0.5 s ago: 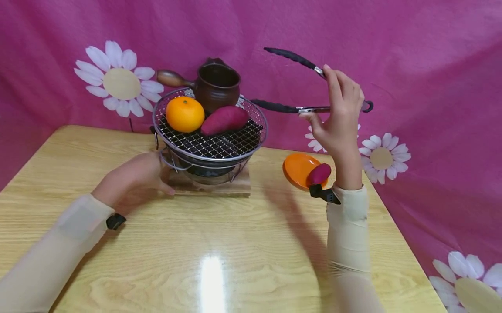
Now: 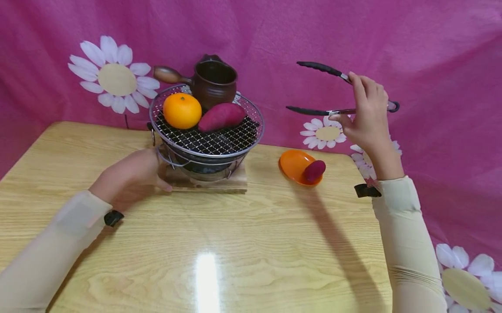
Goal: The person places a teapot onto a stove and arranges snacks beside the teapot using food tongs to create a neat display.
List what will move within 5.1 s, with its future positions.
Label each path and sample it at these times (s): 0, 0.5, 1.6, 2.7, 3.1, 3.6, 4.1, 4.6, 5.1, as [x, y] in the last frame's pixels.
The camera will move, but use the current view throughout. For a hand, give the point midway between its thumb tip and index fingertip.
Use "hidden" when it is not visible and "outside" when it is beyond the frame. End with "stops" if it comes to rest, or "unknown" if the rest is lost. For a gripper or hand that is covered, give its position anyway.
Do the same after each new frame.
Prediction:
black and steel food tongs: [344, 96] [368, 117] [352, 146] [340, 148] [338, 148] [338, 147] [342, 143] [345, 129] [340, 114]
purple sweet potato: [315, 171] [315, 171] [315, 171] [306, 163] [302, 161] [300, 159] [300, 151] [296, 129] [289, 107]
right hand: [338, 97] [358, 121] [343, 150] [333, 151] [331, 151] [331, 149] [333, 145] [336, 130] [332, 114]

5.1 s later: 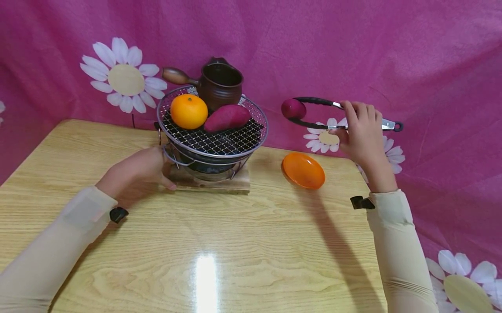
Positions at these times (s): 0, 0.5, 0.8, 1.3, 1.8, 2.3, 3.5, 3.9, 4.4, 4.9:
black and steel food tongs: [344, 117] [334, 104] [331, 100] [325, 102] [317, 107] [312, 110] [309, 123] [303, 124] [300, 125] [298, 125]
purple sweet potato: [293, 110] [282, 94] [275, 91] [262, 100] [249, 106] [245, 111] [245, 127] [240, 130] [238, 132] [235, 131]
right hand: [336, 117] [328, 104] [325, 99] [316, 102] [301, 106] [296, 111] [297, 123] [291, 124] [284, 127] [283, 127]

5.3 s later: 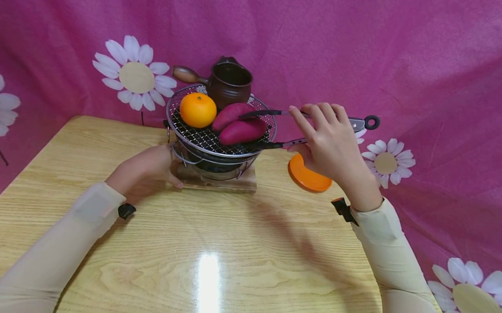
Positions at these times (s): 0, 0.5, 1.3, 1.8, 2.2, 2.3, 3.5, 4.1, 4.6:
right hand: [289, 127] [291, 127] [287, 128] [288, 128] [299, 125] [301, 125] [299, 125] [295, 128] [293, 127]

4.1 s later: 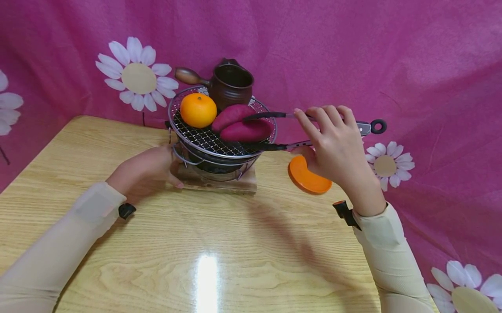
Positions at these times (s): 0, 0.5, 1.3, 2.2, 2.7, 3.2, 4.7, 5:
black and steel food tongs: [311, 129] [310, 129] [306, 130] [303, 128] [303, 125] [305, 120] [322, 120] [326, 122]
right hand: [296, 129] [293, 129] [292, 131] [290, 128] [292, 126] [295, 120] [322, 114] [322, 115]

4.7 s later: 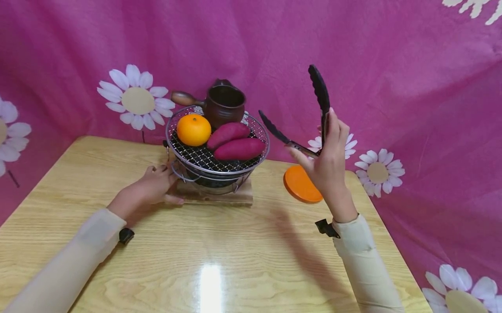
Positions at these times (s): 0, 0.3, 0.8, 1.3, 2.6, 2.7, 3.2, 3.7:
black and steel food tongs: [309, 135] [313, 136] [306, 142] [297, 147] [279, 177] [278, 178] [277, 182] [277, 184]
right hand: [308, 130] [309, 129] [304, 136] [297, 142] [274, 173] [276, 172] [276, 174] [277, 177]

